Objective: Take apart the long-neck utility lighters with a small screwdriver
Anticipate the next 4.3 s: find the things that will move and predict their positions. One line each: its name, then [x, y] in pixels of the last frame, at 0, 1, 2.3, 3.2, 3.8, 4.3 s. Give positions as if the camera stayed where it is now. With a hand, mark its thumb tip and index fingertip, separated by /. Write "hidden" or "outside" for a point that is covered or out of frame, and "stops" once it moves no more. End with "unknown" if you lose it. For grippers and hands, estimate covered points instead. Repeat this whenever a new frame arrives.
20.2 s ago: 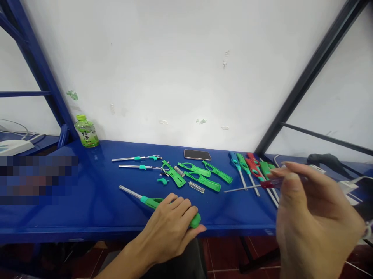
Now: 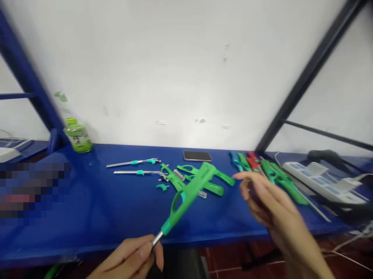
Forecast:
green long-neck utility lighter: hidden [177, 217] [149, 208] [153, 212] stops
small red-handled screwdriver: [252, 188] hidden hidden [206, 188] [200, 194] [192, 193]
right hand: [253, 176]/[237, 178] [209, 214]/[212, 207] [208, 178]/[205, 199] [207, 176]/[203, 198] [211, 171]/[205, 187] [193, 183]/[185, 186]

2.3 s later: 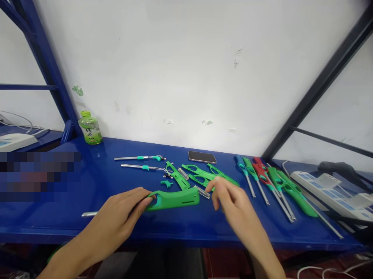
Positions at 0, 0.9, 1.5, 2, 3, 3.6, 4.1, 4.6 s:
small red-handled screwdriver: hidden [210, 186] [203, 192] [195, 190] [197, 188] stops
left hand: [152, 198]/[151, 209] [161, 210]/[164, 197] stops
right hand: [213, 177]/[208, 199] [212, 174]/[207, 196] [215, 171]/[209, 186] [196, 181]/[189, 183] [198, 178]/[190, 177] [195, 183]/[191, 180] [198, 180]/[190, 175] [197, 179]/[194, 175]

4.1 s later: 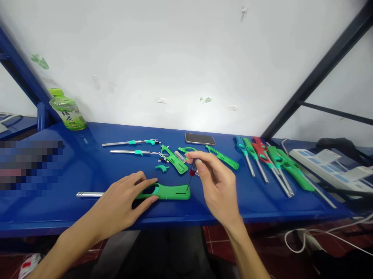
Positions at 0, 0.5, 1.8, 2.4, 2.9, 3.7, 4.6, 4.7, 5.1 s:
small red-handled screwdriver: [192, 172] [195, 172] [201, 164] [198, 169] [198, 168] [202, 170] [194, 181] stops
right hand: [195, 162]/[185, 158] [194, 162]/[191, 157] [195, 161]/[193, 158] [199, 161]/[194, 155] [195, 163]/[195, 160] [192, 163]/[188, 161] [185, 186]/[189, 190] [186, 186]/[188, 188] [184, 183]/[188, 188]

